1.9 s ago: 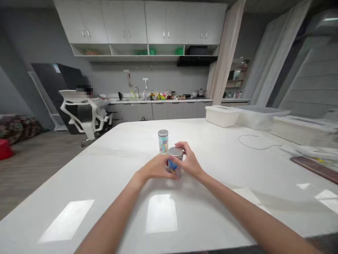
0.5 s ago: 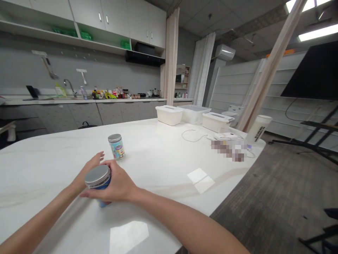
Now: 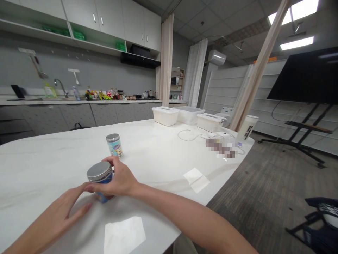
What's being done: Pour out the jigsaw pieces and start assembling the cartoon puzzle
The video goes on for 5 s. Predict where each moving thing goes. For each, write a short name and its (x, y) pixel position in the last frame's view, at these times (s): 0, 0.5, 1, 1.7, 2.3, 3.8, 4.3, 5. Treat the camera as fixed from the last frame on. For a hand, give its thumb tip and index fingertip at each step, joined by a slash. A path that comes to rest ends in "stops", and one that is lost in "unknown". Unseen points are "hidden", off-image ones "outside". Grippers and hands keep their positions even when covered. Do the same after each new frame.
clear plastic jar: (103, 185) (94, 192) (97, 195) (94, 196) (97, 197) (94, 186) (96, 185) (96, 184)
round silver jar lid: (99, 171) (90, 179) (104, 164) (114, 170) (124, 179) hidden (125, 171) (125, 171)
blue cartoon picture sheet: (104, 186) (94, 194) (97, 196) (91, 198) (94, 199) (91, 188) (94, 186) (95, 184)
pile of colorful jigsaw pieces: hidden hidden hidden (94, 196) (96, 197) hidden hidden (109, 189)
left hand: (87, 204)/(93, 188) (100, 198)/(91, 201) (104, 203)/(102, 199) (99, 210)/(101, 189) (97, 206)/(102, 186) (88, 197)/(91, 181) (86, 192)/(95, 175) (79, 191)/(93, 174)
right hand: (85, 194)/(102, 161) (73, 205)/(86, 170) (99, 173)/(104, 158) (113, 160)/(110, 169) (122, 175)/(123, 172) (112, 177)/(110, 173) (117, 169)/(103, 181) (115, 171)/(103, 181)

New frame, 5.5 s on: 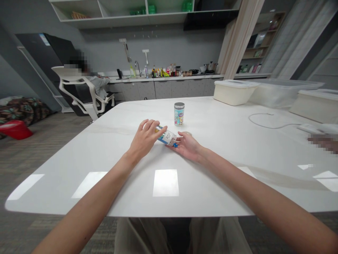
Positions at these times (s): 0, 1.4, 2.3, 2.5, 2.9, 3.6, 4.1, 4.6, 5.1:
clear plastic jar: (166, 137) (161, 137) (155, 129) (159, 133) (165, 134) (180, 126) (188, 120) (183, 127) (185, 125)
blue cartoon picture sheet: (165, 136) (160, 136) (155, 129) (158, 133) (164, 135) (180, 128) (188, 122) (183, 128) (183, 127)
left hand: (156, 134)/(166, 129) (154, 132)/(164, 129) (148, 129)/(161, 125) (149, 130)/(162, 123) (163, 140)/(164, 127) (153, 140)/(154, 142) (157, 143)/(159, 144) (154, 143)/(157, 141) (154, 140)/(159, 140)
right hand: (177, 133)/(169, 136) (171, 139)/(168, 138) (176, 140)/(170, 138) (173, 142)/(168, 136) (170, 142)/(168, 132) (177, 130)/(185, 122) (186, 126)/(192, 117) (182, 129)/(186, 121) (186, 128)/(181, 126)

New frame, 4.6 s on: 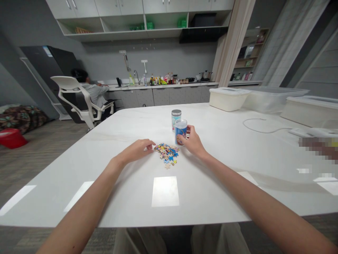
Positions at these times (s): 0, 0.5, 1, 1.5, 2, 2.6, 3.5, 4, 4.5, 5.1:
clear plastic jar: (181, 133) (182, 131) (184, 130) (182, 131) (183, 130) (185, 128) (173, 135) (175, 133) (173, 136) (170, 138)
blue cartoon picture sheet: (181, 133) (181, 133) (184, 131) (182, 132) (183, 131) (185, 130) (175, 135) (177, 134) (175, 136) (172, 138)
pile of colorful jigsaw pieces: (167, 153) (167, 153) (167, 153) (169, 154) (170, 155) (168, 155) (174, 158) stops
left hand: (153, 149)/(156, 147) (152, 146)/(157, 146) (158, 150)/(162, 148) (163, 154)/(165, 152) (164, 159)/(168, 149) (156, 151)/(160, 151) (162, 142)/(164, 138) (164, 146)/(165, 130) (163, 142)/(168, 137) (162, 143)/(161, 146)
right hand: (179, 135)/(184, 127) (183, 134)/(178, 132) (174, 148)/(169, 144) (178, 136)/(185, 125) unknown

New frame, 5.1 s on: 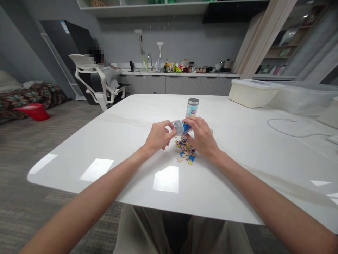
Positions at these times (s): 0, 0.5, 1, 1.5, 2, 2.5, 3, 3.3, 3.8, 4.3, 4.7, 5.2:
clear plastic jar: (184, 128) (184, 129) (185, 130) (183, 128) (185, 126) (196, 123) (202, 117) (199, 122) (209, 117) stops
blue cartoon picture sheet: (185, 128) (185, 129) (184, 130) (178, 127) (181, 126) (174, 118) (171, 115) (173, 116) (177, 123) (183, 123) (179, 126) (178, 124)
left hand: (175, 132)/(174, 135) (173, 129)/(173, 134) (176, 131)/(176, 136) (167, 126)/(162, 130) (171, 128)/(169, 132) (158, 115)/(154, 120) (158, 113)/(154, 117) (159, 113)/(155, 118) (164, 117)/(159, 122) (176, 128)/(177, 122) (175, 128)/(171, 119) (172, 122)/(166, 118)
right hand: (188, 133)/(181, 123) (189, 134)/(181, 124) (187, 136)/(182, 125) (188, 135)/(181, 122) (192, 133)/(185, 121) (194, 129)/(198, 118) (196, 125)/(203, 114) (195, 126)/(200, 117) (204, 120)/(210, 102) (183, 130)/(179, 127) (180, 132)/(179, 127) (186, 126)/(188, 125)

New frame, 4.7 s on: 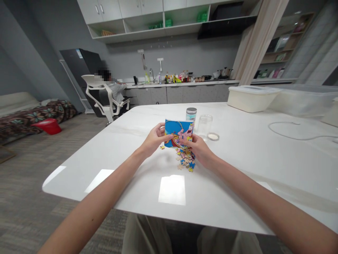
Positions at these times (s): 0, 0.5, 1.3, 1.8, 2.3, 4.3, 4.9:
blue cartoon picture sheet: (178, 134) (178, 132) (178, 134) (179, 136) (182, 134) (147, 138) (152, 141)
left hand: (175, 137)/(171, 128) (172, 131)/(167, 127) (172, 132)/(172, 134) (174, 134)/(173, 134) (177, 139)/(177, 138) (144, 138)/(139, 136) (148, 142)/(148, 144)
right hand: (179, 140)/(179, 135) (185, 134)/(188, 132) (191, 128)/(189, 131) (191, 129)/(190, 131) (193, 127)/(193, 130) (189, 131)/(188, 140) (189, 133)/(187, 142)

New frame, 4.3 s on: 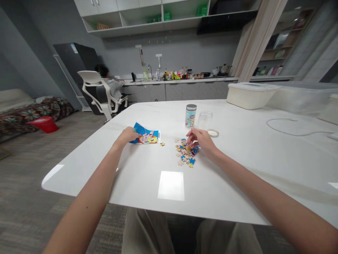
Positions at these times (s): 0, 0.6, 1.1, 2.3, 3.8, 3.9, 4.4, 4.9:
left hand: (143, 136)/(138, 133) (147, 140)/(148, 141) (164, 148)/(164, 150) (173, 146)/(176, 148) (170, 140)/(172, 142) (170, 141)/(172, 142) (171, 146)/(173, 147) (171, 143)/(171, 147)
right hand: (189, 128)/(188, 137) (189, 130)/(187, 139) (183, 149)/(183, 140) (186, 141)/(186, 142) (190, 142)/(189, 141) (191, 142)/(189, 141) (184, 145)/(183, 144) (191, 139)/(189, 141)

